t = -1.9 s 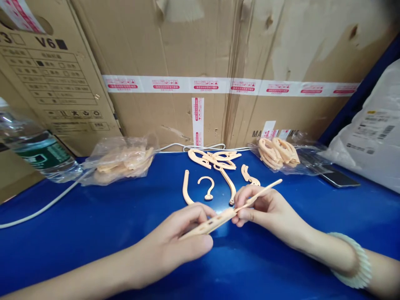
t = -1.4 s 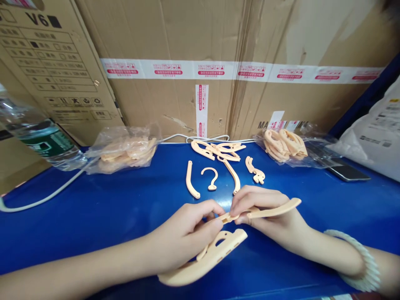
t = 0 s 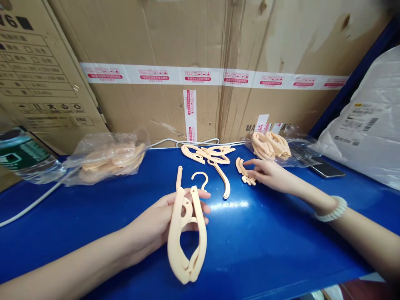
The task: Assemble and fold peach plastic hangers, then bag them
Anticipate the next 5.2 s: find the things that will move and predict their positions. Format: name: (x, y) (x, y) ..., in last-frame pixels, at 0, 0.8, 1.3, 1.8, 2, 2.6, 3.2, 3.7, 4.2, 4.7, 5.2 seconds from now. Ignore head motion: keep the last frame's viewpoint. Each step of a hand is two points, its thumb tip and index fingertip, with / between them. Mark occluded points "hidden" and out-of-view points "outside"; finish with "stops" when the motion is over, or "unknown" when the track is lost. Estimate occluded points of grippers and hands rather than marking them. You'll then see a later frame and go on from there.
peach folding hanger body: (178, 240) (188, 237) (193, 229) (192, 223) (191, 226) (189, 224) (189, 225) (188, 226) (190, 228) (186, 212) (200, 200)
curved peach hanger arm: (202, 229) (202, 210) (233, 193) (250, 190) (257, 191) (230, 177) (225, 177) (227, 177) (229, 181) stops
peach hanger end wing: (182, 205) (184, 206) (185, 196) (175, 195) (176, 193) (177, 192) (177, 192) (179, 192) (184, 191) (194, 191) (233, 210)
peach hanger hook: (193, 221) (199, 215) (211, 208) (209, 200) (208, 201) (207, 203) (207, 202) (209, 204) (210, 207) (214, 235) (195, 232)
left hand: (202, 203)/(209, 198) (181, 178)/(203, 190) (203, 206)/(212, 223) (197, 201)/(212, 218) (196, 197)/(202, 217) (198, 197)/(201, 216) (197, 196)/(200, 219) (198, 197)/(202, 218) (201, 201)/(207, 217) (200, 206)/(197, 216) (194, 208)/(201, 198)
right hand: (246, 170)/(242, 167) (217, 253)/(211, 256) (223, 235)/(216, 238) (229, 222)/(227, 232) (230, 226)/(229, 235) (242, 190)/(229, 196) (230, 202)/(217, 195) (232, 198)/(225, 199) (231, 216)/(211, 202) (229, 242)/(209, 221) (226, 199)/(221, 193)

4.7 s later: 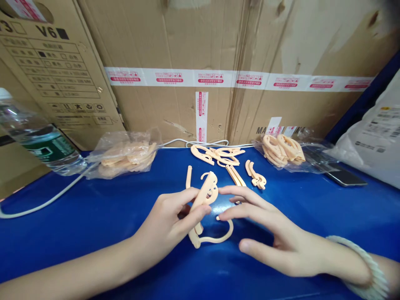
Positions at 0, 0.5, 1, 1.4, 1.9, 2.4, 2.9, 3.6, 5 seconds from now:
peach folding hanger body: (198, 210) (212, 199) (220, 213) (223, 215) (195, 217) (189, 219) (201, 219) (211, 215) (186, 184)
peach hanger end wing: (207, 190) (245, 211) (247, 230) (240, 223) (258, 203) (261, 173) stops
peach hanger hook: (226, 235) (206, 231) (200, 235) (194, 239) (187, 245) (211, 208) (219, 200) (239, 201) (234, 203)
left hand: (212, 205)/(208, 214) (206, 207)/(212, 197) (211, 216)/(211, 212) (217, 219)/(212, 214) (207, 198)/(207, 212) (199, 186)/(197, 191) (201, 190)/(201, 192) (221, 238)/(227, 228) (185, 200)/(193, 206)
right hand: (241, 243)/(221, 220) (238, 200)/(233, 194) (229, 216)/(227, 232) (229, 223)/(243, 244) (251, 193)/(246, 207) (260, 176)/(247, 177) (240, 234)/(222, 212) (232, 244)/(228, 232) (234, 214)/(229, 210)

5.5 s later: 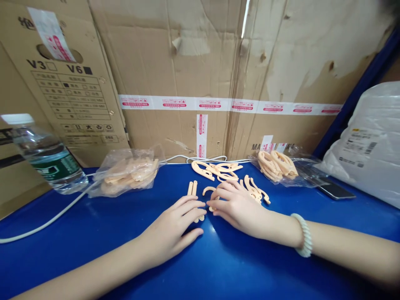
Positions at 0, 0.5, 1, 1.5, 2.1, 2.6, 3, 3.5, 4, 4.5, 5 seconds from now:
curved peach hanger arm: (244, 197) (244, 197) (244, 197) (244, 197) (242, 187) (243, 189) (244, 192) stops
second peach folding hanger body: (227, 170) (227, 170) (227, 170) (227, 170) (227, 170) (227, 170) (227, 170) (229, 168) (227, 168) (231, 204) (211, 241)
left hand: (201, 227)/(208, 216) (196, 217)/(201, 216) (193, 212)/(199, 212) (195, 216)/(202, 215) (203, 242)/(218, 224) (202, 234)/(214, 218) (189, 204)/(199, 194) (226, 170)/(228, 164) (232, 169)/(233, 163) (235, 222)/(238, 184) (213, 219)/(214, 229)
right hand: (212, 210)/(209, 211) (255, 207)/(244, 191) (259, 201)/(251, 194) (252, 200)/(241, 193) (246, 210)/(241, 214) (246, 225)/(236, 222) (244, 237)/(236, 241) (244, 228)/(242, 233) (249, 219)/(243, 226) (251, 193)/(243, 208) (243, 218)/(252, 228)

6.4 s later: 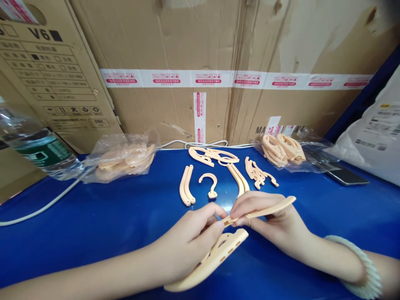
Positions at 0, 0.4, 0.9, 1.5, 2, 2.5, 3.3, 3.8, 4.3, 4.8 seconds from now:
second peach folding hanger body: (206, 267) (205, 283) (206, 285) (195, 235) (202, 239) (204, 232) (204, 221) (200, 225) stops
peach hanger end wing: (269, 210) (275, 235) (287, 285) (265, 168) (264, 171) (261, 174) stops
curved peach hanger arm: (226, 222) (225, 230) (226, 232) (214, 228) (225, 231) (224, 204) (260, 188) (259, 171) (227, 175) (229, 176)
peach hanger end wing: (231, 242) (232, 259) (234, 267) (202, 207) (201, 208) (201, 202) (186, 197) (188, 195) stops
peach hanger hook: hidden hidden hidden hidden (212, 221) (214, 213) (222, 200) (220, 203) stops
left hand: (229, 223)/(229, 233) (224, 228)/(214, 248) (227, 227)/(218, 251) (221, 199)/(224, 210) (219, 201)/(227, 198) (205, 184)/(223, 199) (207, 199)/(212, 221) (209, 197)/(206, 220) (211, 199)/(208, 223) (211, 195)/(209, 223)
right hand: (237, 219)/(232, 222) (247, 232)/(230, 237) (252, 257)/(230, 260) (267, 168)/(257, 159) (250, 199)/(237, 186) (235, 251)/(228, 255) (247, 224)/(240, 232) (253, 185)/(240, 185) (240, 196)/(227, 198) (239, 200)/(229, 199)

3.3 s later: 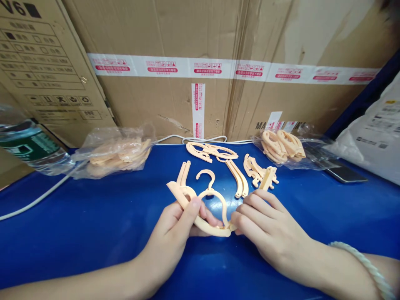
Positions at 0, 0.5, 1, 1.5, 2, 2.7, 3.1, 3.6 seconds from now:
second peach folding hanger body: (200, 222) (197, 227) (197, 229) (197, 228) (195, 229) (198, 223) (193, 220) (193, 220)
curved peach hanger arm: (262, 187) (261, 168) (226, 172) (228, 173) (233, 176) (231, 181) stops
peach hanger end wing: (181, 195) (183, 193) (184, 194) (185, 193) (183, 194) (192, 194) (196, 193) (208, 201)
peach hanger hook: (220, 198) (218, 201) (219, 203) (219, 204) (219, 204) (220, 204) (216, 209) (223, 234)
left hand: (204, 198)/(209, 220) (206, 195)/(203, 219) (208, 197)/(204, 222) (208, 194)/(206, 222) (209, 197)/(203, 222) (211, 218)/(212, 226) (203, 221)/(205, 227) (198, 222)/(209, 211)
right hand: (246, 224)/(238, 231) (253, 183)/(239, 183) (238, 194)/(226, 196) (238, 197)/(228, 196) (239, 197)/(229, 190) (244, 201)/(231, 186) (223, 228)/(208, 217) (241, 242)/(217, 210)

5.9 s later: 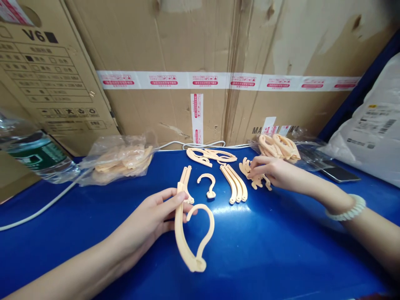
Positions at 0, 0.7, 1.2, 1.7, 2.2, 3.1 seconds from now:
second peach folding hanger body: (181, 237) (198, 229) (201, 232) (183, 221) (163, 180) (178, 180)
peach hanger hook: (208, 217) (225, 199) (230, 207) (228, 214) (233, 206) (206, 183)
left hand: (190, 189)/(192, 200) (190, 193)/(183, 186) (213, 243)/(215, 247) (208, 255)/(210, 267) (167, 188)/(175, 193) (193, 240)/(201, 198)

